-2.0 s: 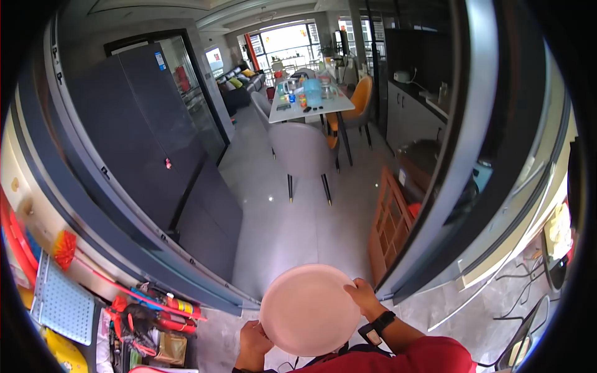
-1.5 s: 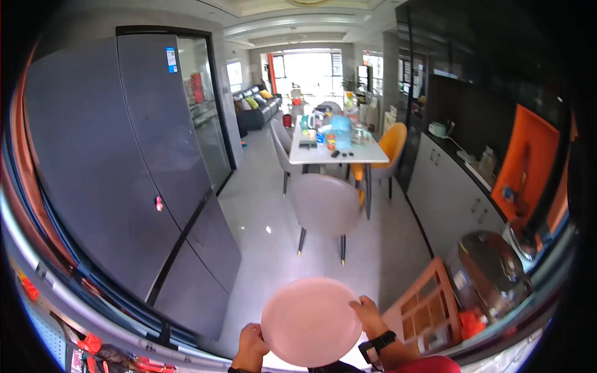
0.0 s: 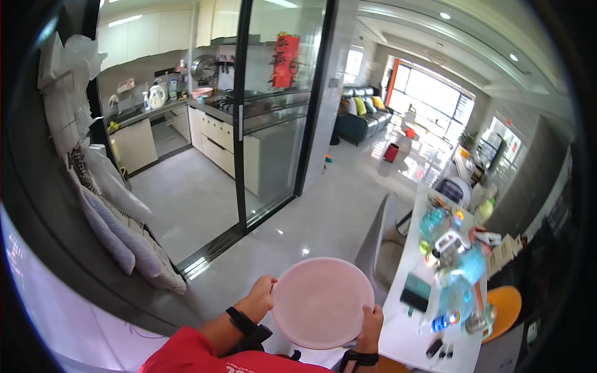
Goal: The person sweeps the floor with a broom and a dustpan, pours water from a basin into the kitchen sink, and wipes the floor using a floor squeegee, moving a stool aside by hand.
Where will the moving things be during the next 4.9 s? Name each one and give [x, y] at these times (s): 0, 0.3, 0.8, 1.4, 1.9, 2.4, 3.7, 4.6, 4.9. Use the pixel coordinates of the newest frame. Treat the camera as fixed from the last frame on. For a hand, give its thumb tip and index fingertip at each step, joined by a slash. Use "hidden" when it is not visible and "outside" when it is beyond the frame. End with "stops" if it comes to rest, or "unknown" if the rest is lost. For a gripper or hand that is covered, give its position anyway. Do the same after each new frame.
light pink plastic basin: [323, 303] [304, 253] [247, 196] [192, 167] [171, 145] [153, 131] [136, 108] [131, 108] [127, 108]
left hand: [275, 279]/[282, 281] [260, 233]/[267, 235] [210, 191]/[214, 189] [165, 165]/[167, 167] [147, 140]/[148, 141] [135, 125]/[136, 127] [125, 106]/[126, 107] [123, 110]/[126, 112] [125, 111]/[127, 111]
right hand: [366, 307]/[366, 310] [339, 251]/[340, 253] [272, 179]/[273, 181] [209, 146]/[210, 147] [185, 131]/[186, 132] [165, 119]/[165, 120] [144, 98]/[144, 99] [132, 96]/[132, 97] [120, 95]/[122, 96]

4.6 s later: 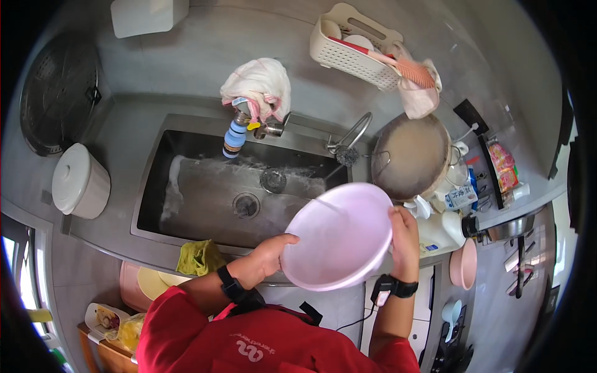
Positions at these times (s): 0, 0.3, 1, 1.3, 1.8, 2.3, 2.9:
light pink plastic basin: [338, 237] [322, 227] [344, 259] [352, 262] [353, 262] hidden hidden
left hand: [299, 239]/[304, 240] [303, 242]/[312, 241] [310, 251]/[317, 248] [337, 253]/[342, 251] [300, 274]/[305, 280] [346, 347]/[341, 345] outside
right hand: [392, 210]/[386, 217] [345, 190]/[352, 199] [393, 287]/[391, 286] [385, 295]/[382, 293] [356, 345]/[351, 342] [315, 367]/[310, 365] outside

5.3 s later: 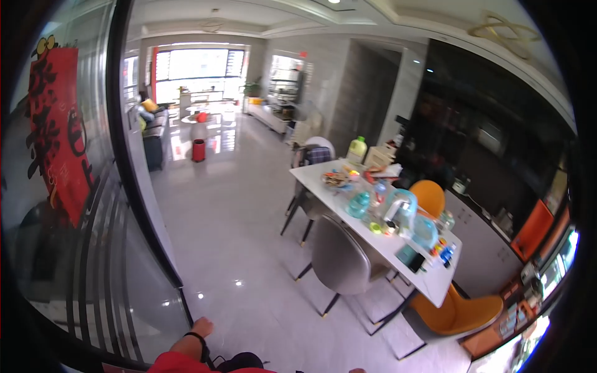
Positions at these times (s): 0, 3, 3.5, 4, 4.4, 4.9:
left hand: [205, 328]/[204, 327] [262, 120]/[263, 121] unknown
right hand: [348, 364]/[346, 366] [291, 145]/[291, 147] unknown

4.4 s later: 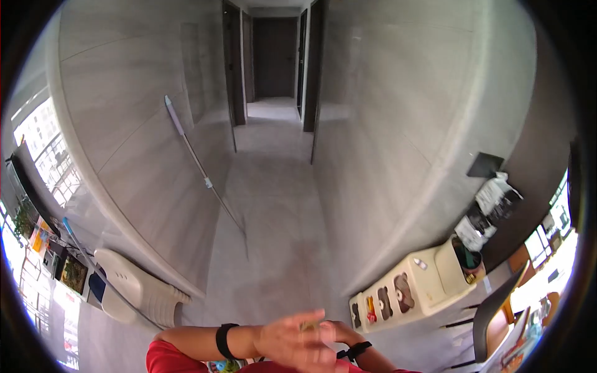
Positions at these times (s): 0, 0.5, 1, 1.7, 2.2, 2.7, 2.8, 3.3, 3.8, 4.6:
floor squeegee with lilac grip: [207, 181] [207, 181] [207, 181] [227, 154] [269, 105] [275, 96] [275, 93] [261, 94] [258, 97] [274, 89]
left hand: [326, 350]/[339, 352] [236, 199]/[227, 182] [194, 153]/[184, 154] [227, 135]/[228, 138] [272, 105]/[270, 107] [277, 95]/[277, 95] [277, 92]/[276, 92] [262, 95]/[260, 93] [257, 99]/[257, 100] [273, 91]/[273, 92]
right hand: [321, 329]/[321, 325] [312, 212]/[311, 212] [280, 156]/[279, 157] [272, 104]/[270, 103] [275, 70]/[275, 70] [283, 71]/[284, 67] [283, 70]/[285, 67] [271, 75]/[272, 75] [269, 71]/[269, 71] [283, 67]/[283, 67]

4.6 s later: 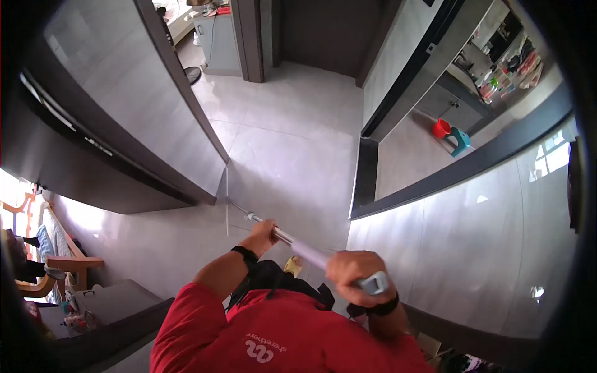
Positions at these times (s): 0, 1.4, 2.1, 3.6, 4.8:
floor squeegee with lilac grip: [279, 234] [326, 91] [334, 58] [309, 137] [375, 125]
left hand: [276, 223]/[276, 226] [319, 99]/[318, 99] [332, 65]/[332, 66] [308, 156]/[301, 157] [358, 122]/[352, 129]
right hand: [346, 292]/[352, 291] [372, 55]/[375, 53] [359, 16]/[360, 14] [295, 83]/[298, 93] [407, 47]/[404, 57]

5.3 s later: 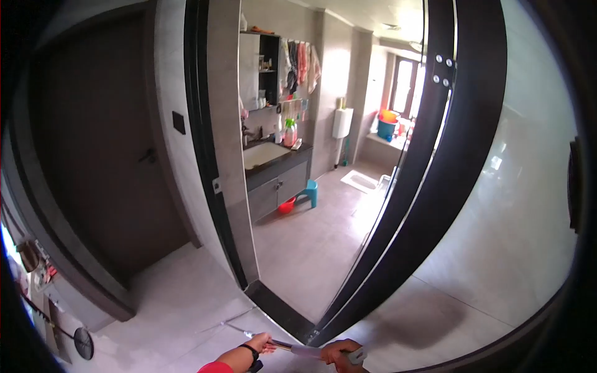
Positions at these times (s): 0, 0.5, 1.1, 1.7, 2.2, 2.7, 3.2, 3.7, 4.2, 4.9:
floor squeegee with lilac grip: [275, 344] outside outside outside hidden hidden hidden hidden hidden hidden
left hand: [270, 337]/[273, 342] outside outside outside unknown
right hand: [337, 353]/[331, 356] outside unknown

